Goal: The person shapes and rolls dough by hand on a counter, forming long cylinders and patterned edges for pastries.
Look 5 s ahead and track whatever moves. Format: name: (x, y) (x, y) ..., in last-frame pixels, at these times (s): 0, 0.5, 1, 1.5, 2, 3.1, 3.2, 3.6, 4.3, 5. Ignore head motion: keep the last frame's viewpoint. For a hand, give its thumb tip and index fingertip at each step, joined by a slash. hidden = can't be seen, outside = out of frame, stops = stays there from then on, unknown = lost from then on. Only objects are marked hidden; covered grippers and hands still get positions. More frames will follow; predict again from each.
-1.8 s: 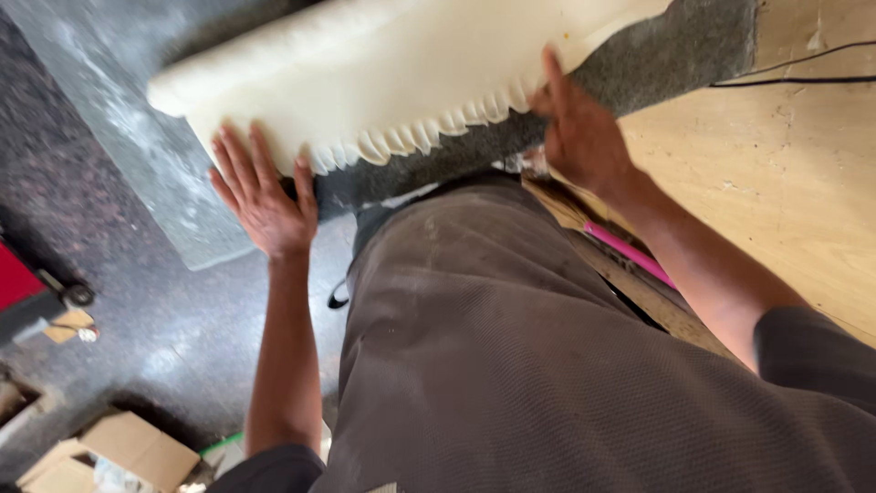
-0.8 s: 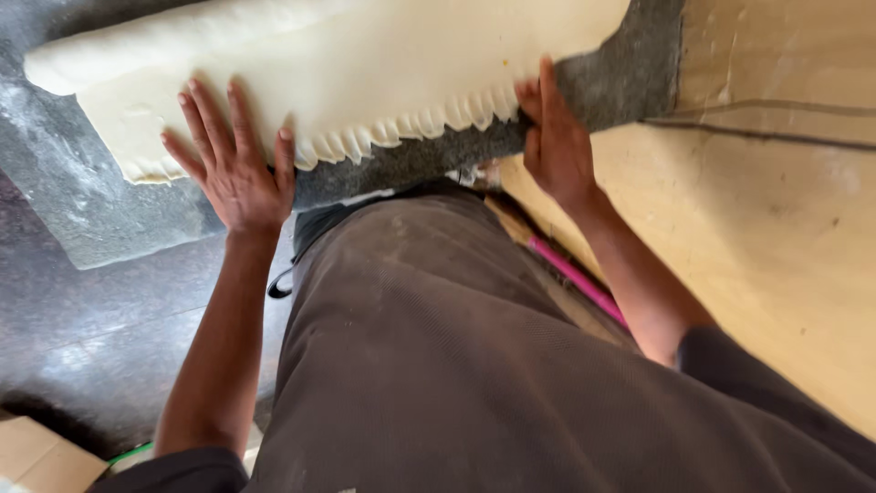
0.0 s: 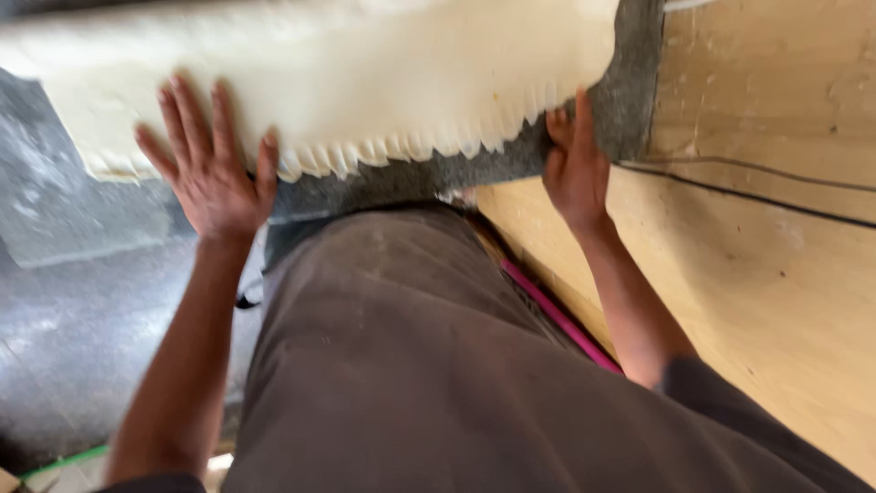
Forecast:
long partly rolled sheet of pale dough: (335, 79) (328, 71) (329, 67) (334, 69) (307, 92) (342, 74) (350, 71) (343, 72) (329, 81) (344, 77)
left hand: (269, 128)/(212, 75) (262, 124)/(206, 71) (260, 121)/(203, 67) (268, 129)/(208, 72) (189, 103)/(138, 68) (414, 8)/outside (413, 15)/outside (396, 5)/outside outside (418, 39)/outside
right hand: (568, 130)/(595, 78) (597, 111)/(638, 61) (628, 82)/(662, 34) (634, 104)/(671, 48) (583, 11)/outside outside outside (450, 5)/outside (393, 20)/(401, 26) (558, 236)/(573, 193)

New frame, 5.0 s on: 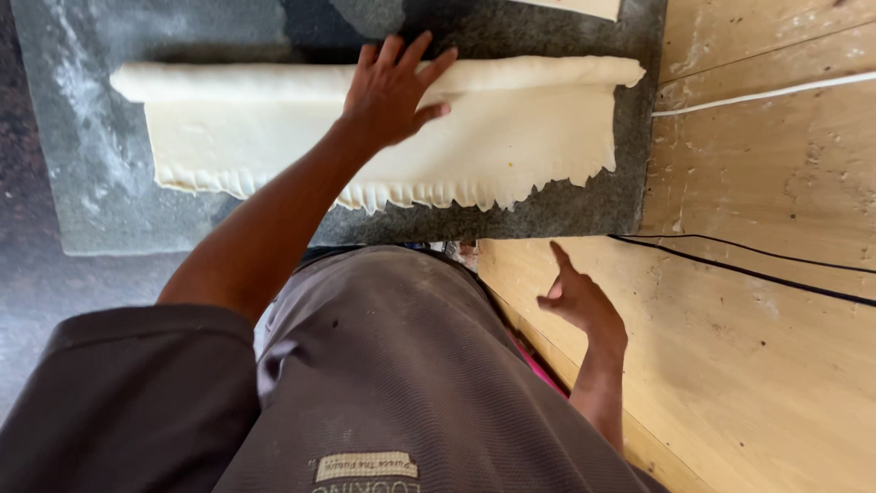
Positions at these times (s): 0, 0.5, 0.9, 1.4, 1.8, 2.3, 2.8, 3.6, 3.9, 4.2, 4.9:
long partly rolled sheet of pale dough: (383, 126) (431, 127) (420, 121) (423, 115) (405, 126) (374, 103) (372, 128) (346, 130) (335, 144) (330, 147) (336, 142)
left hand: (447, 109)/(450, 52) (480, 119)/(463, 70) (498, 116)/(498, 73) (506, 81)/(505, 41) (465, 137)/(461, 91) (427, 27)/outside (416, 121)/(412, 71) (177, 83)/(146, 56) (201, 145)/(168, 93) (168, 132)/(148, 81) (152, 122)/(136, 71)
right hand: (541, 288)/(556, 253) (638, 39)/(643, 44) (572, 88)/(582, 68) (577, 56)/(591, 32) (522, 107)/(533, 77) (462, 38)/(488, 1) (458, 103)/(477, 68) (279, 120)/(290, 72) (271, 180)/(280, 118) (276, 155)/(283, 104) (260, 141)/(260, 88)

